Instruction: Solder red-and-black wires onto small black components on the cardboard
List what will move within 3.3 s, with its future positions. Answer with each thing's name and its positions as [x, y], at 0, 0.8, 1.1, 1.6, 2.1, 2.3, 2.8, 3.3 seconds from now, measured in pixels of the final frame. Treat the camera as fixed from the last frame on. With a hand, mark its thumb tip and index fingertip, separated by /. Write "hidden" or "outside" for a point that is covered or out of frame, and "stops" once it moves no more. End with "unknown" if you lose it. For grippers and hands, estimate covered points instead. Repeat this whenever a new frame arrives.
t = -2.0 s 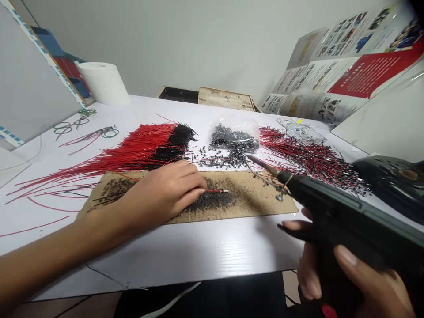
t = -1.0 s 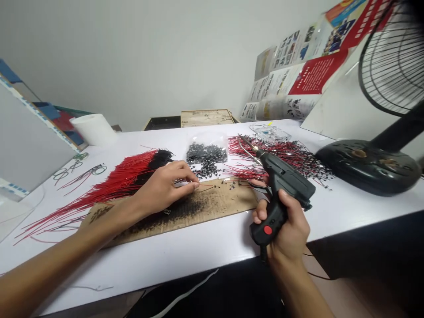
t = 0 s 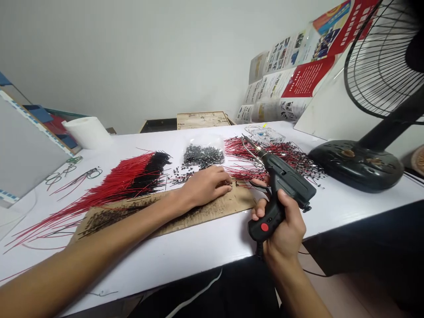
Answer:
bunch of small black components: [229, 185] [231, 187] [226, 188] [227, 190] [210, 198] [206, 198] [212, 200] [207, 199]
left hand: [231, 187]/[229, 186] [232, 190]/[236, 186] [226, 191]/[226, 192] [231, 201]/[233, 195] [195, 200]/[200, 200] [193, 199]/[199, 199] [214, 203]/[212, 206] [202, 208]/[201, 209]
right hand: [281, 186]/[259, 183] [280, 184]/[258, 185] [280, 184]/[257, 185] [278, 183]/[256, 183] [277, 185]/[256, 183] [276, 186]/[258, 185] [273, 186]/[255, 185] [271, 186]/[262, 191]

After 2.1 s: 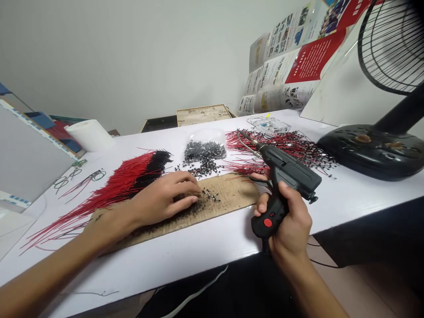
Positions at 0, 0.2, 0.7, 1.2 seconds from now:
left hand: [196, 197]/[201, 197] [193, 197]/[199, 196] [215, 200]/[214, 202] [203, 205]/[202, 207]
right hand: [281, 178]/[258, 177] [279, 179]/[260, 179] [276, 179]/[257, 179] [274, 180]/[265, 185]

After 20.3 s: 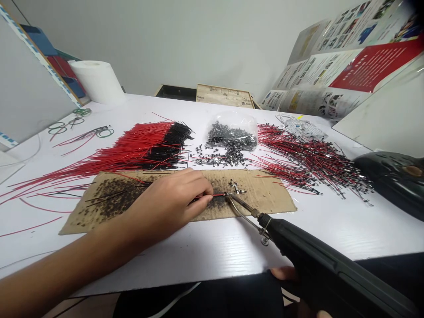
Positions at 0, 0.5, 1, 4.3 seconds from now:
scorched cardboard strip: [185, 198] [185, 198] [185, 198] [198, 199]
left hand: [209, 193]/[205, 200] [207, 192]/[205, 199] [208, 191]/[206, 198] [64, 230]/[73, 230]

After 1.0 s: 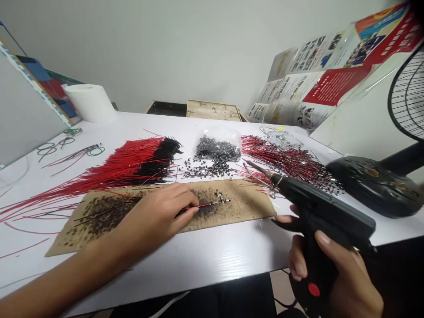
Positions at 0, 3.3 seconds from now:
scorched cardboard strip: [169, 210] [187, 211]
left hand: [195, 204]/[195, 210] [54, 251]/[63, 251]

